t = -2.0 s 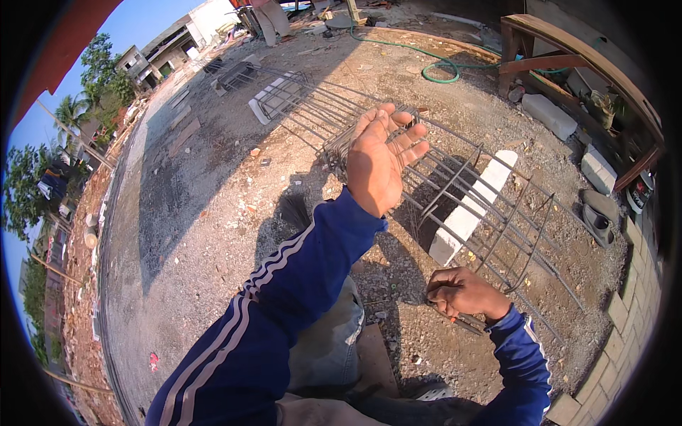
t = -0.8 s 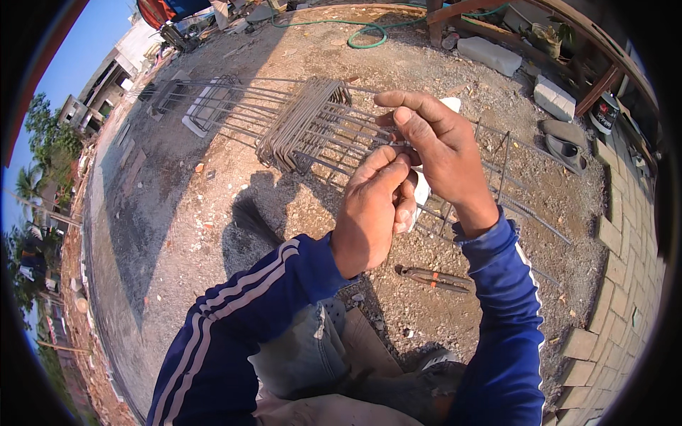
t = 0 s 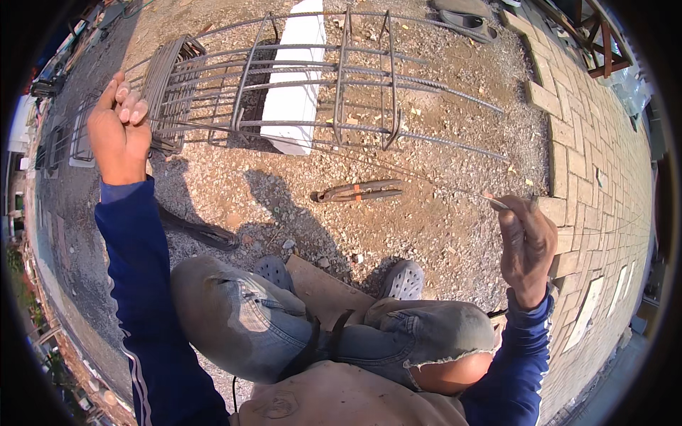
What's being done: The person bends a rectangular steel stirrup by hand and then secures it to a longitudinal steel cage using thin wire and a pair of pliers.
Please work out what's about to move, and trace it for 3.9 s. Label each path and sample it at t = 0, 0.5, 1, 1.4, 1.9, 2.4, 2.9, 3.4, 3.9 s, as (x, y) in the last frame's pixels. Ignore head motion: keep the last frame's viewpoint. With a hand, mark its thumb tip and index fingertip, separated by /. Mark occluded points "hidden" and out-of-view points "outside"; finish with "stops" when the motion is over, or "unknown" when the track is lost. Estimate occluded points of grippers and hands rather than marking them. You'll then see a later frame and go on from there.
thin tie wire: (357, 162) (416, 166) (435, 182) (459, 187) (417, 118) (402, 142) (404, 136) (398, 135) (392, 131)
left hand: (118, 83)/(127, 73) (236, 77)/(245, 76) (323, 92)/(331, 95) (454, 169)/(454, 175) (382, 138)/(399, 123) (398, 165)/(393, 171) (397, 154)/(401, 157) (400, 163)/(402, 169) (386, 128)/(382, 130)
right hand: (502, 209)/(500, 195) (520, 238)/(514, 251) (514, 263)/(510, 281) (470, 203)/(456, 187) (448, 116)/(434, 116) (423, 129)/(409, 130) (418, 121)/(417, 119) (403, 126)/(415, 127) (397, 128)/(407, 130)

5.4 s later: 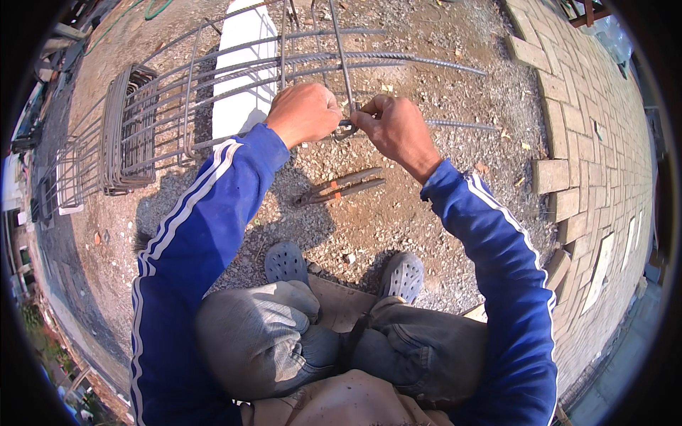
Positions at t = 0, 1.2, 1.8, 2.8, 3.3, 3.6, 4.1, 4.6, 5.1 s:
pliers with orange and black handles: (336, 187) (336, 187) (336, 187) (336, 187) (349, 194) (435, 195) (377, 208) (364, 198) (388, 192)
thin tie wire: (346, 122) (353, 122) (364, 138) (356, 141) (356, 141) (356, 141) (356, 141) (356, 132) (362, 136)
left hand: (330, 113)/(325, 117) (357, 109)/(344, 123) (357, 121)/(346, 136) (370, 102)/(348, 123) (369, 110)/(358, 112) (335, 159)/(336, 154) (362, 100)/(351, 91) (366, 95)/(360, 90) (380, 113)/(385, 93)
right hand: (355, 122)/(366, 116) (353, 131)/(362, 128) (364, 148)/(366, 145) (350, 172)/(345, 168) (361, 209)/(367, 189) (423, 230)/(417, 217) (387, 246)/(365, 222) (347, 235)/(355, 221) (401, 211)/(409, 224)

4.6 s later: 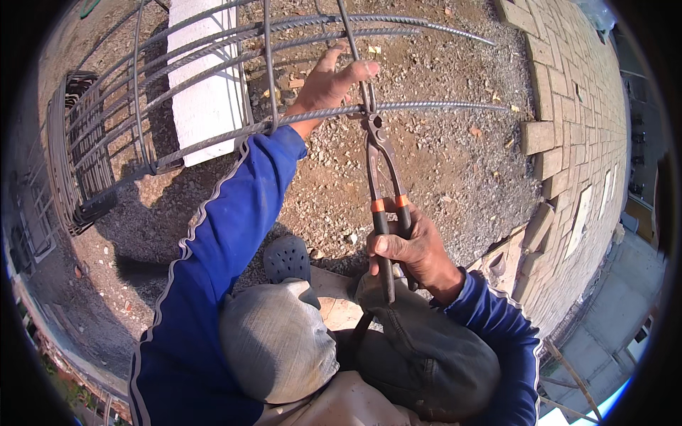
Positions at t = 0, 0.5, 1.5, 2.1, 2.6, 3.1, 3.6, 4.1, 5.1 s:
pliers with orange and black handles: (388, 197) (419, 193) (443, 132) (400, 187) (390, 187) (383, 192) (375, 188) (393, 192) (395, 190)
thin tie wire: (370, 116) (375, 119) (371, 116) (366, 122) (359, 132) (352, 137) (347, 141) (358, 130) (374, 119)
left hand: (372, 66)/(350, 55) (390, 88)/(383, 59) (382, 75)/(374, 58) (372, 69)/(338, 62) (363, 75)/(342, 59) (358, 75)/(343, 62) (352, 75)/(341, 61) (327, 125)/(351, 117) (409, 153)/(412, 164)
right hand: (373, 241)/(373, 217) (434, 212)/(432, 216) (509, 183)/(492, 121) (407, 229)/(417, 189) (396, 235)/(403, 193) (389, 236)/(395, 195) (380, 229)/(382, 195) (413, 231)/(369, 228) (392, 236)/(388, 235)

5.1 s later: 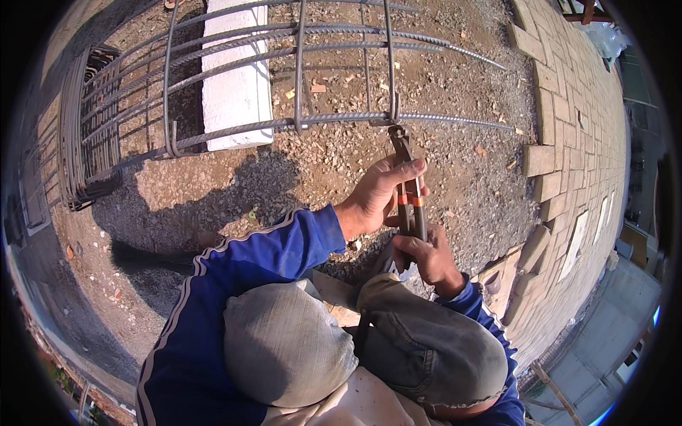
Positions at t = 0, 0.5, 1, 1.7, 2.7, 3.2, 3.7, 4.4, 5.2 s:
pliers with orange and black handles: (409, 192) (399, 182) (384, 202) (362, 224) stops
thin tie wire: (390, 127) (389, 128) (369, 164) (352, 167) (319, 147) (284, 119) (292, 117) (302, 115) (293, 133)
left hand: (422, 160)/(422, 172) (421, 155)/(414, 184) (375, 171)/(382, 177) (335, 153)/(359, 138) (312, 164)/(321, 161) (266, 109)/(269, 104) (289, 97)/(289, 87) (295, 108)/(280, 114) (290, 129)/(274, 123)
right hand: (400, 239)/(395, 239) (378, 239)/(380, 237) (379, 226)/(373, 242) (374, 184)/(364, 169) (313, 112)/(324, 110) (301, 123)/(314, 126) (299, 130)/(315, 126) (304, 137)/(308, 131) (298, 149)/(307, 156)

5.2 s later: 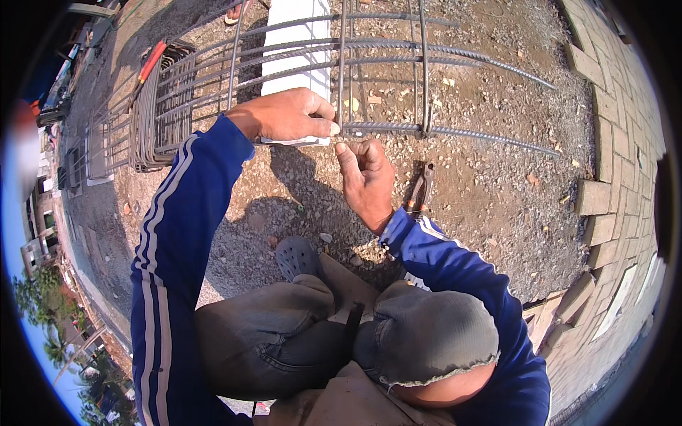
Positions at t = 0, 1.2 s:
left hand: (334, 133)/(324, 127) (342, 166)/(340, 173)
right hand: (341, 152)/(350, 159) (400, 220)/(434, 199)

